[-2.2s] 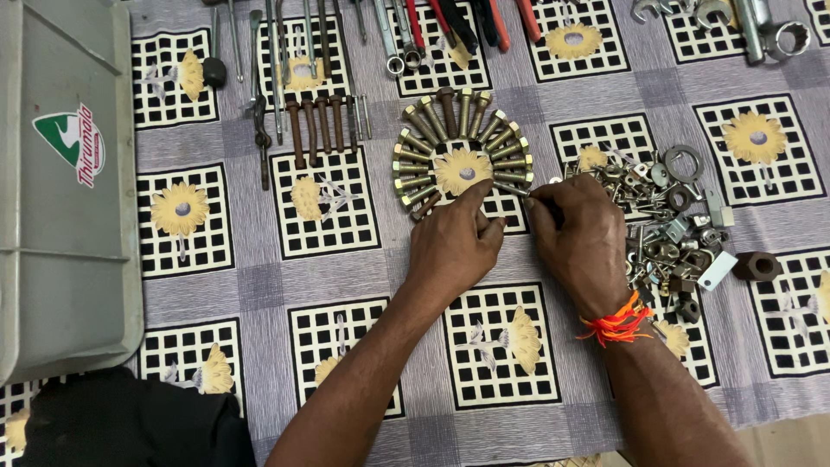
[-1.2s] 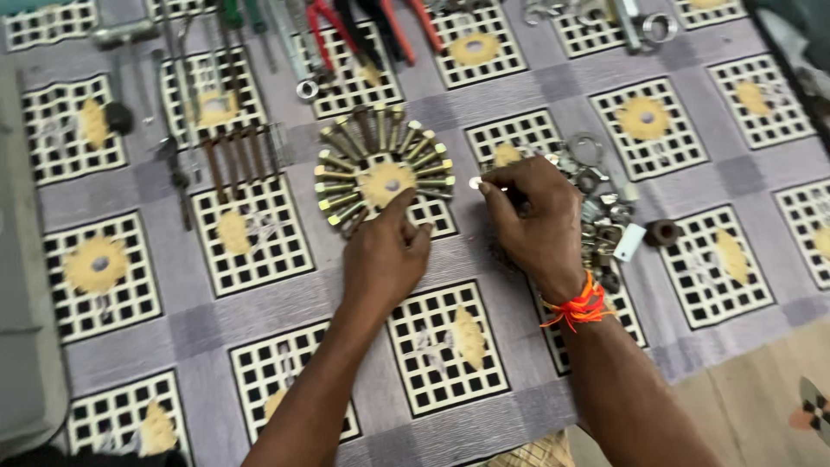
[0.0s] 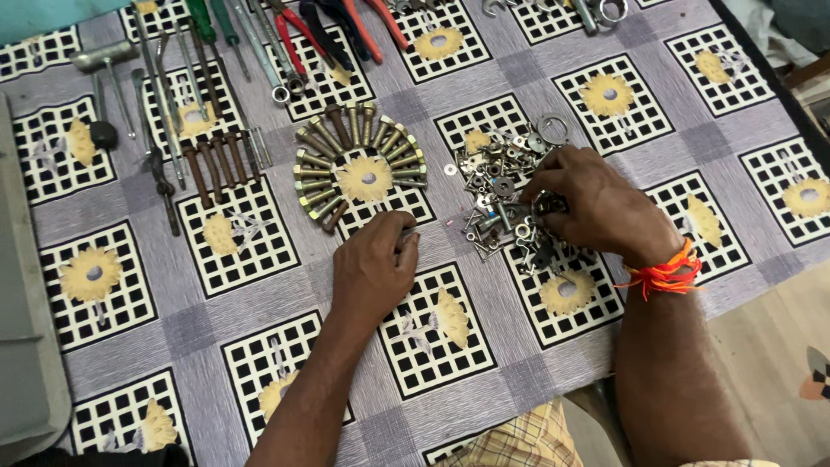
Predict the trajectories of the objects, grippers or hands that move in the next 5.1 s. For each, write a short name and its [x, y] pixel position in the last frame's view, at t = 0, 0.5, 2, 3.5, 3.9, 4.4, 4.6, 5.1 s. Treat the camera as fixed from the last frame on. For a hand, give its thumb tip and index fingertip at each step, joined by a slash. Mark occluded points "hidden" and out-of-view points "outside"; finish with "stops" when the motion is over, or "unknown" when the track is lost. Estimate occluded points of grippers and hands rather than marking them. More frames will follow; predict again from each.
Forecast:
silver hex nut: hidden hidden hidden hidden [436, 251] [487, 218] [495, 214] [424, 197]
left hand: [412, 237]/[409, 227] [415, 241]/[409, 232] [414, 241]/[413, 234] [449, 315]/[459, 275] [421, 293]/[431, 272] [424, 292]/[424, 263] [425, 293]/[425, 264] [440, 323]/[451, 293]
right hand: [546, 221]/[529, 202] [538, 224]/[533, 205] [589, 170]/[588, 151] [535, 209]/[536, 187] [447, 256]/[436, 233] [487, 228]/[484, 210] [489, 229]/[487, 209] [481, 222]/[479, 202]

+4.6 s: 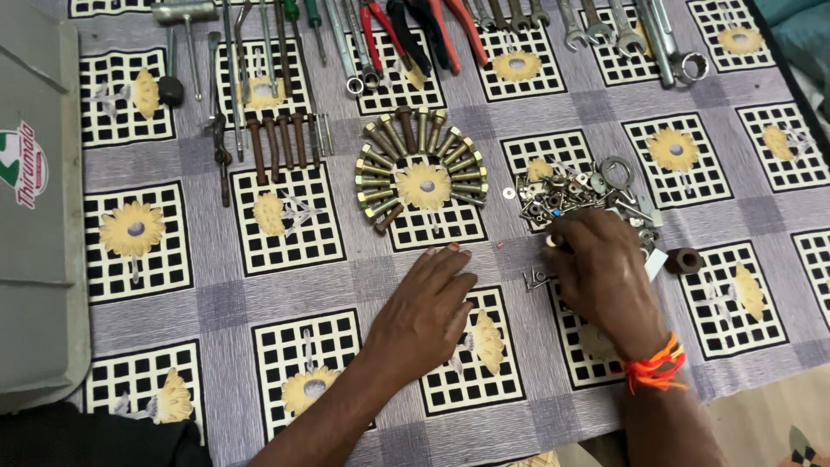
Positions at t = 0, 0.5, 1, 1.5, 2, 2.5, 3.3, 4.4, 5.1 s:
silver hex nut: [552, 240] [492, 210] [432, 180] [420, 175] [420, 170] [422, 164] stops
left hand: [467, 304]/[470, 276] [479, 337]/[494, 309] [476, 332]/[482, 315] [469, 333]/[477, 313] [467, 333]/[477, 314] [466, 332]/[476, 314] [468, 332]/[478, 312] [468, 330]/[479, 312] [481, 328]/[490, 308]
right hand: [543, 253]/[545, 233] [535, 245]/[537, 225] [428, 185]/[418, 170] [419, 178]/[418, 171] [421, 191]/[411, 175] [433, 189]/[412, 167] [429, 190]/[409, 165] [441, 176]/[430, 162] [656, 199]/[655, 184]

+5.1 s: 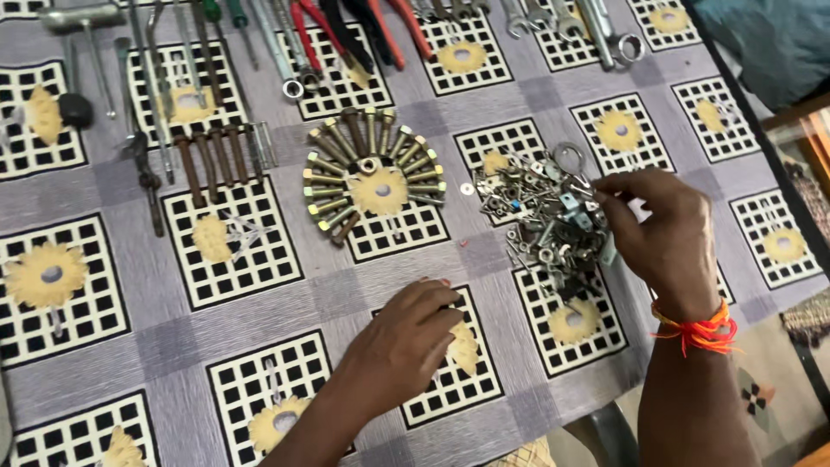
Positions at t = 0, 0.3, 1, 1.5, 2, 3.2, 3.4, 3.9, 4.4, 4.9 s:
silver hex nut: hidden hidden hidden hidden [379, 191] [371, 184] [371, 180] stops
left hand: [448, 340]/[455, 319] [456, 340]/[461, 317] [452, 342]/[457, 321] [437, 323]/[444, 308] [325, 211]/[346, 173] [339, 216]/[356, 185] [343, 217]/[358, 184] [348, 220]/[356, 182] [345, 218]/[355, 184] [352, 213]/[351, 182]
right hand: [601, 194]/[599, 180] [629, 231]/[622, 216] [575, 258]/[584, 246] [576, 253]/[585, 238] [380, 199]/[381, 186] [375, 196]/[376, 184] [379, 191]/[380, 178] [378, 187]/[382, 178] [388, 197]/[392, 185] [411, 207]/[383, 187]

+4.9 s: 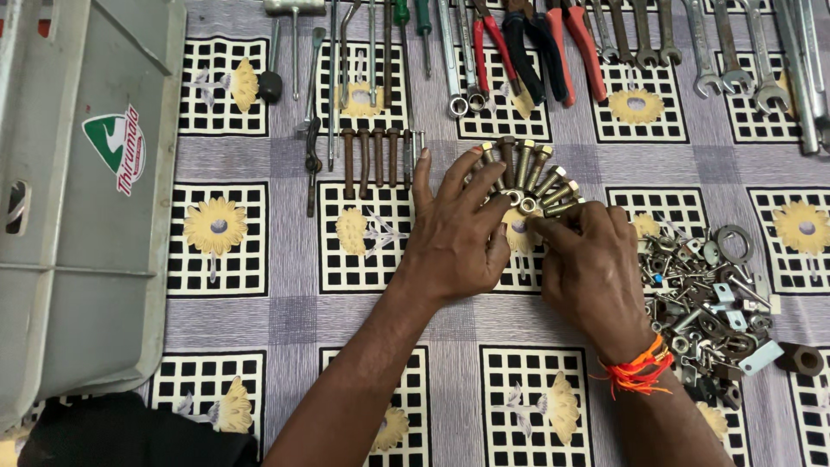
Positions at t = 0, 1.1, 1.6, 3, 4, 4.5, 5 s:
left hand: [497, 235]/[502, 204] [497, 234]/[497, 209] [497, 234]/[500, 204] [466, 215]/[476, 200] [438, 242]/[452, 231] stops
right hand: [558, 245]/[534, 217] [554, 243]/[534, 214] [549, 247]/[524, 218] [724, 215]/[711, 195] [731, 343]/[723, 326] [681, 348]/[696, 333] [638, 324]/[648, 307]

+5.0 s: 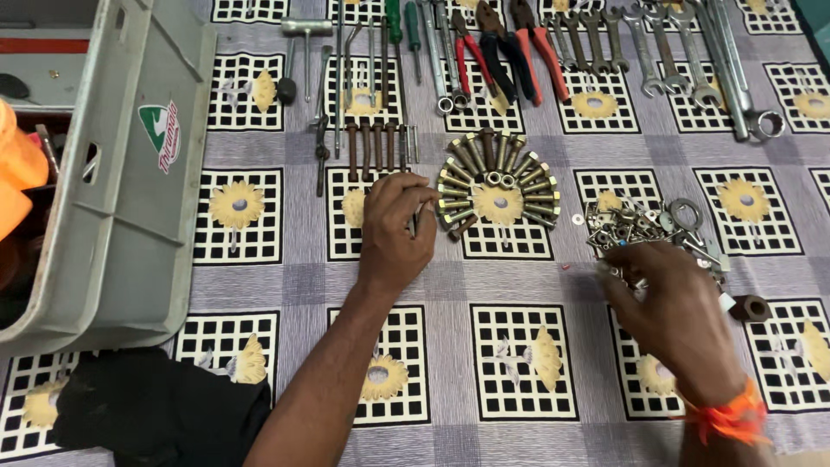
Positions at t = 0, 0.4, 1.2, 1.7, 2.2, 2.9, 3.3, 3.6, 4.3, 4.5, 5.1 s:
right hand: [601, 274]/[610, 260] [490, 205]/[490, 188] [515, 210]/[496, 202] [514, 215]/[490, 199] [512, 220]/[489, 199] [515, 219]/[487, 196] [520, 218]/[492, 196] [518, 221]/[490, 194] [516, 221]/[487, 196] [517, 221]/[488, 195] [523, 214]/[498, 194]

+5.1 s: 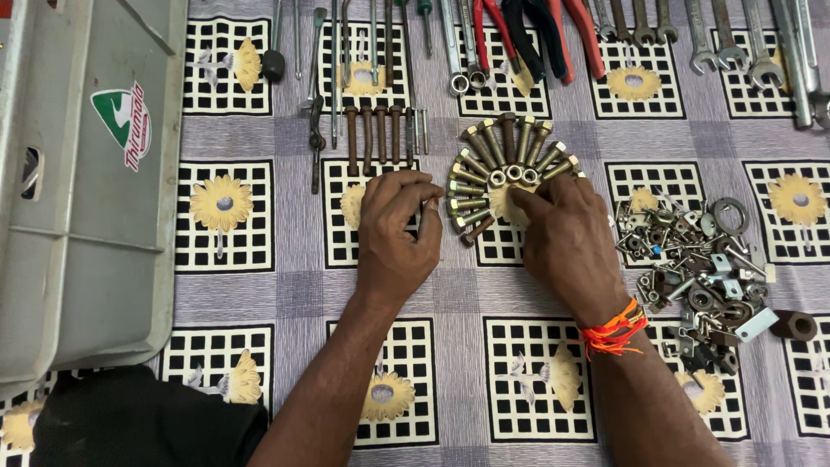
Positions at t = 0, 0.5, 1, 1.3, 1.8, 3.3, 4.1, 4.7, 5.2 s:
right hand: [542, 215]/[514, 191] [544, 214]/[516, 190] [544, 212]/[516, 189] [541, 217]/[512, 190] [539, 221]/[509, 191] [532, 209]/[507, 182] [535, 213]/[503, 187] [532, 219]/[497, 191] [541, 216]/[509, 195]

